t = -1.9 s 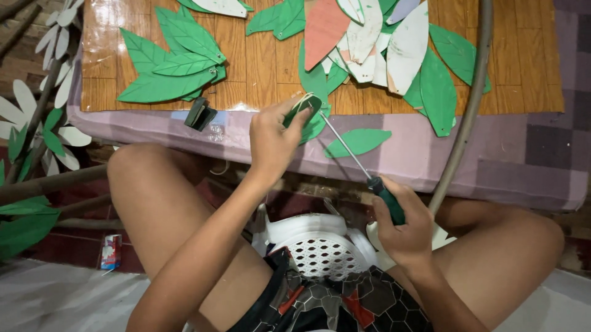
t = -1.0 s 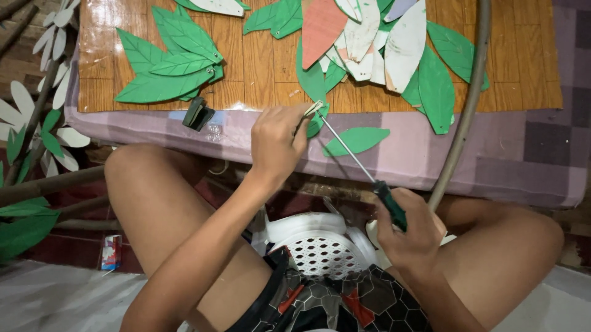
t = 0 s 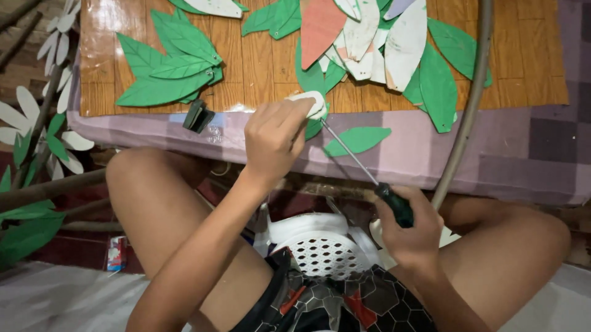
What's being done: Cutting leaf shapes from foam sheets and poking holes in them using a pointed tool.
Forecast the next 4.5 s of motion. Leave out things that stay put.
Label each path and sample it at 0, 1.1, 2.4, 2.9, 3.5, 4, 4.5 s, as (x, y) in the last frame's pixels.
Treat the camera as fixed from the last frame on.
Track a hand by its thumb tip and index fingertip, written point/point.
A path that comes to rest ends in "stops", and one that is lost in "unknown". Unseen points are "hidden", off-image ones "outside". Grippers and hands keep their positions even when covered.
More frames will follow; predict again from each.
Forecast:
green-handled screwdriver: (374, 181) (356, 199) (359, 189) (355, 193) (365, 206) (362, 189) (358, 206)
joined pair of green foam leaves with white backs: (308, 105) (309, 122) (314, 116) (305, 115) (316, 127) (313, 122) (311, 127)
left hand: (304, 111)/(313, 106) (295, 128)/(313, 120) (301, 122)/(320, 115) (289, 129)/(308, 112) (309, 131)/(319, 123) (308, 126)/(316, 117) (301, 130)/(315, 120)
right hand: (376, 196)/(389, 186) (367, 214)/(354, 213) (364, 210)/(362, 195) (357, 216)/(364, 206) (381, 212)/(362, 226) (367, 206)/(370, 192) (371, 214)/(360, 235)

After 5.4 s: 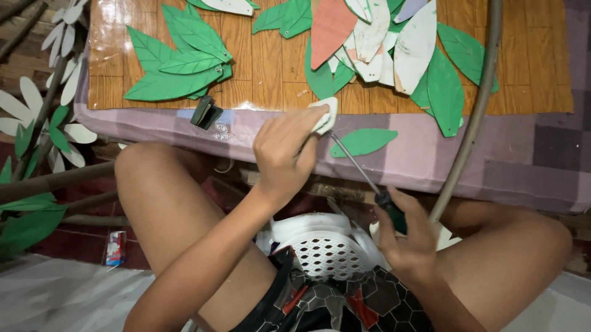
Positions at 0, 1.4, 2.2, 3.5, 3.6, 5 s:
green-handled screwdriver: (374, 188) (368, 197) (356, 199) (384, 184) (385, 185) (438, 196)
joined pair of green foam leaves with white backs: (322, 116) (327, 114) (304, 102) (206, 67) stops
salmon-orange foam leaf: (331, 29) (331, 29) (331, 29) (343, 9) (349, 10) (385, 31)
left hand: (303, 130)/(325, 111) (310, 117)/(332, 110) (291, 109)/(303, 102) (353, 28)/(315, 22) (361, 30)/(321, 22) (336, 42)/(337, 20)
right hand: (380, 212)/(392, 190) (372, 223)/(375, 211) (352, 221)/(356, 226) (381, 205)/(383, 206) (383, 206)/(384, 206) (414, 182)/(418, 207)

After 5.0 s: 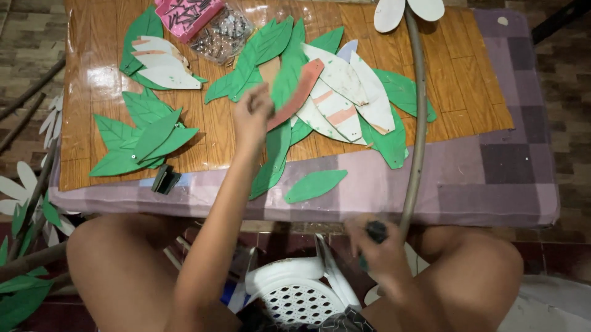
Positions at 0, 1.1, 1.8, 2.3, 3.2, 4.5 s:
green-handled screwdriver: (373, 232) (339, 203) (343, 195) (330, 197) (355, 185) (335, 194)
green veined foam leaf: (267, 178) (274, 179) (294, 173) (297, 178) (273, 177) (288, 182)
green veined foam leaf: (287, 78) (323, 183) (318, 173) (317, 175) (344, 176) (325, 183)
salmon-orange foam leaf: (297, 94) (268, 120) stops
left hand: (269, 103)/(268, 85) (264, 206)/(256, 201) (286, 209)/(283, 190) (297, 212)/(295, 193) (279, 195)/(276, 188) (303, 213)/(292, 195)
right hand: (349, 222)/(356, 246) (322, 219)/(329, 214) (325, 213)/(329, 199) (304, 217)/(316, 202) (336, 194)/(339, 193) (319, 204)/(321, 200)

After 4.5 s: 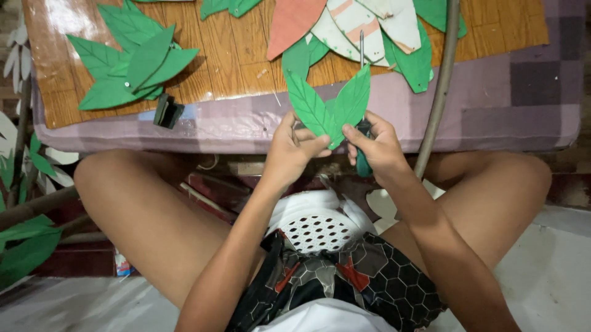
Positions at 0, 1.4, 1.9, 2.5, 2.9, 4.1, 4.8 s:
green-handled screwdriver: (363, 115) (364, 116) (363, 117) (356, 121) (350, 130) (401, 111) (398, 110)
green veined foam leaf: (308, 106) (308, 105) (308, 102) (304, 101) (308, 106) (365, 77) (365, 73)
green veined foam leaf: (351, 103) (355, 103) (353, 104) (348, 102) (349, 111) (410, 84) (406, 82)
left hand: (329, 136)/(315, 117) (322, 132)/(312, 120) (323, 129)/(315, 117) (320, 130)/(312, 117) (323, 136)/(314, 119) outside (256, 3)/outside
right hand: (345, 127)/(346, 123) (345, 125)/(347, 123) (344, 127)/(347, 126) (330, 142)/(340, 133) (329, 147)/(339, 147) (376, 120)/(384, 125) (372, 115)/(381, 117)

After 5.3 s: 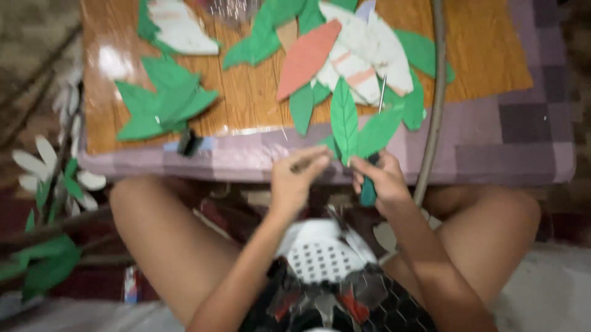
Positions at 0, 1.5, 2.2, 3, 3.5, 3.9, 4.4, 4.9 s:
green-handled screwdriver: (374, 152) (369, 156) (372, 158) (372, 160) (370, 159) (369, 160) (371, 161) (362, 166)
green veined foam leaf: (344, 118) (336, 124) (336, 127) (337, 128) (335, 129) (334, 129) (336, 129) (323, 139)
green veined foam leaf: (378, 132) (372, 135) (374, 136) (374, 137) (371, 138) (370, 138) (371, 139) (360, 144)
small metal screw: hidden (346, 165) (346, 167) (349, 170) (348, 172) (347, 171) (348, 170) (337, 183)
left hand: (330, 160)/(326, 147) (344, 167)/(345, 160) (343, 168)/(347, 165) (347, 170)/(350, 166) (345, 172)/(348, 165) (347, 173)/(348, 162) (346, 176)/(347, 162) (339, 167)/(338, 158)
right hand: (351, 159)/(357, 158) (345, 165)/(350, 169) (349, 163)/(353, 171) (350, 163)/(354, 171) (349, 165)/(352, 172) (348, 164)/(351, 172) (350, 162)/(352, 169) (341, 172)/(345, 172)

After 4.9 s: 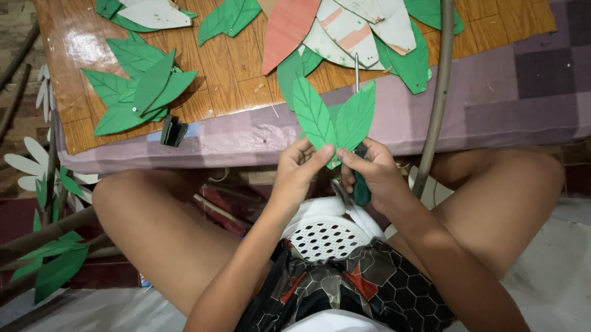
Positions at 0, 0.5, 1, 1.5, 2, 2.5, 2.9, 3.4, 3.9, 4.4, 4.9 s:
green-handled screwdriver: (359, 143) (360, 143) (365, 136) (351, 148) (345, 155) (350, 158) (345, 160) (345, 156) (336, 156) (332, 163) (336, 159)
green veined foam leaf: (314, 116) (316, 116) (299, 110) (227, 79) (243, 85) (278, 103) (272, 99) (225, 87) (220, 88) (224, 93) (235, 99)
green veined foam leaf: (356, 118) (356, 117) (339, 104) (278, 67) (294, 75) (318, 107) (315, 103) (283, 84) (283, 88) (285, 94) (293, 101)
small metal screw: (333, 164) (315, 149) (297, 134) (280, 120) (288, 126) (287, 139) (286, 135) (269, 128) (271, 131) (265, 140) (269, 137)
left hand: (334, 147)/(333, 136) (334, 159)/(333, 148) (324, 148)/(325, 140) (268, 124)/(263, 115) (281, 130)/(274, 117) (282, 140)/(283, 133) (282, 137)/(282, 129) (261, 133)/(256, 121) (257, 138)/(252, 128) (265, 141)/(259, 129) (260, 142)/(255, 129)
right hand: (337, 152)/(341, 152) (339, 148)/(342, 153) (364, 134)/(345, 138) (357, 150)/(353, 156) (351, 156)/(350, 161) (353, 161)/(369, 171) (355, 165)/(351, 163) (360, 169)/(349, 155) (362, 170)/(344, 152) (359, 173)/(342, 157) (364, 171)/(344, 152)

